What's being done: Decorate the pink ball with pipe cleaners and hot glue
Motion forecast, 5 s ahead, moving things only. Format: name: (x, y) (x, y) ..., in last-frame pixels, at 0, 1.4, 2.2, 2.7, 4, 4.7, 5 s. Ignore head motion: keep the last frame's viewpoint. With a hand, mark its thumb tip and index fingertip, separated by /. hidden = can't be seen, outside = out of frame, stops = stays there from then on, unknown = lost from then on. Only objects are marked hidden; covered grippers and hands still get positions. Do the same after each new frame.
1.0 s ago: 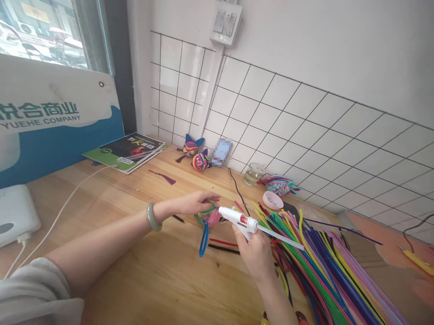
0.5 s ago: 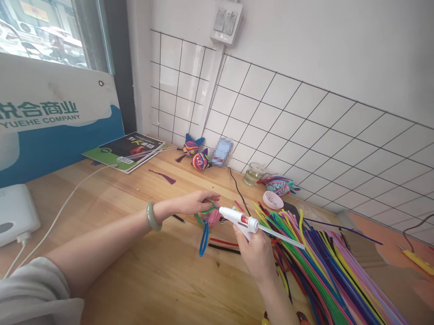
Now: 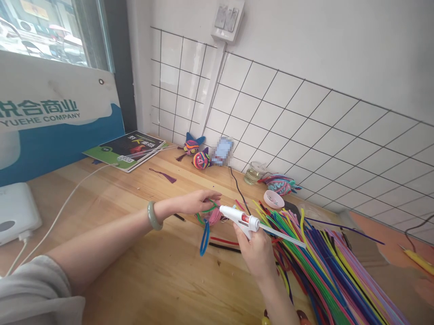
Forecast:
white hot glue gun: (240, 219) (240, 219) (242, 220) (255, 221) (219, 246) (220, 254) (220, 254)
left hand: (215, 207)/(224, 196) (214, 206)/(223, 197) (213, 208)/(224, 197) (214, 208)/(223, 195) (214, 215)/(221, 198) (213, 218)/(216, 203) (216, 216)/(217, 201)
right hand: (237, 224)/(240, 218) (238, 224)/(241, 219) (238, 225)/(241, 220) (251, 229)/(247, 238) (228, 236)/(231, 230) (214, 233)/(216, 222) (214, 233)/(218, 219)

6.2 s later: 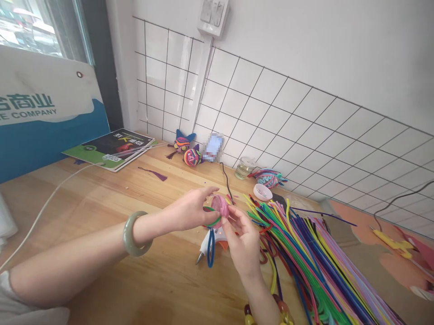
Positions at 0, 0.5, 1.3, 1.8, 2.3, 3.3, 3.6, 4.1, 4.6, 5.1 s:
pink decorated ball with blue loop: (217, 210) (215, 215) (218, 224) (218, 230) (217, 234) (219, 238) (221, 242) (226, 226) (229, 209) (227, 201)
left hand: (220, 214)/(220, 190) (224, 202)/(218, 188) (227, 217)/(223, 207) (228, 216)/(222, 213) (227, 218)/(224, 217) (228, 223)/(229, 219) (231, 226)/(230, 220) (229, 214)/(230, 203) (228, 205)/(225, 178) (224, 196)/(221, 175)
right hand: (224, 218)/(227, 208) (226, 215)/(226, 207) (232, 216)/(228, 212) (232, 219)/(228, 217) (231, 221)/(230, 221) (231, 221)/(226, 216) (235, 222)/(228, 218) (231, 207)/(223, 203) (230, 193)/(221, 187) (225, 186)/(217, 182)

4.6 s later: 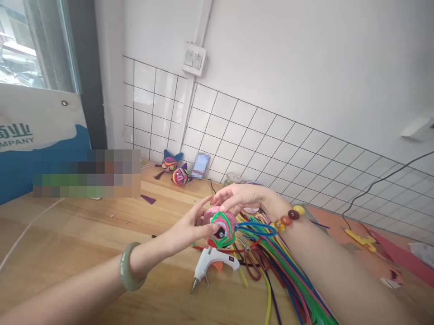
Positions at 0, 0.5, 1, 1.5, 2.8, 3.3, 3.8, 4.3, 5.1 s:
pink decorated ball with blue loop: (220, 227) (218, 220) (194, 187) (182, 181) (188, 187) (192, 190) (194, 193) stops
left hand: (220, 224)/(215, 197) (215, 216)/(210, 195) (186, 184)/(194, 187) (176, 179)/(181, 178) (184, 186)/(185, 183) (190, 190)/(189, 183) (194, 194)/(191, 185) (196, 196)/(191, 185) (198, 196)/(190, 187)
right hand: (220, 212)/(211, 207) (216, 206)/(207, 202) (220, 192)/(218, 192) (219, 204)/(217, 213) (212, 212)/(208, 218) (210, 207)/(197, 194) (209, 203)/(200, 199) (207, 202)/(202, 202) (206, 203)/(203, 205)

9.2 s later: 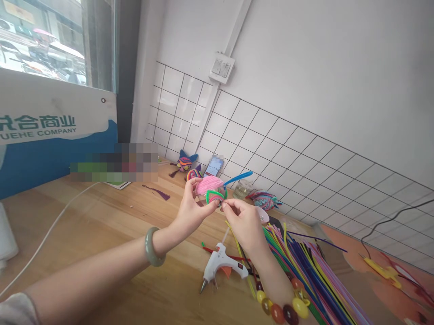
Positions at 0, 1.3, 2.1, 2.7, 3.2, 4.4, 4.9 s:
pink decorated ball with blue loop: (211, 191) (215, 195) (216, 195) (219, 201) stops
left hand: (218, 200)/(204, 182) (216, 192)/(211, 186) (210, 188)/(219, 193) (216, 195)/(219, 193) (220, 197)/(217, 196) (221, 198)/(215, 197) (215, 193)/(220, 202)
right hand: (223, 203)/(219, 207) (228, 202)/(225, 207) (230, 231)/(224, 219) (239, 216)/(228, 201) (236, 215)/(223, 202) (229, 210)/(225, 214) (220, 215)/(217, 215)

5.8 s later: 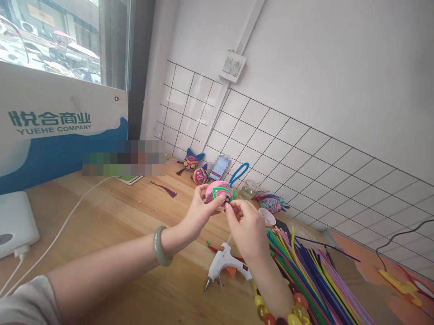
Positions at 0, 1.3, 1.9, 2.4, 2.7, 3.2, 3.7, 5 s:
pink decorated ball with blue loop: (220, 196) (217, 190) (224, 198) (214, 188) (223, 197) (221, 196) (225, 196) (232, 213)
left hand: (225, 194)/(213, 188) (210, 183)/(220, 192) (220, 190)/(221, 194) (208, 181)/(218, 191) (218, 188)/(227, 196) (219, 188)/(225, 194) (225, 193)/(226, 184) (241, 222)/(230, 201)
right hand: (229, 206)/(228, 208) (222, 320)/outside (234, 212)/(234, 219) unknown

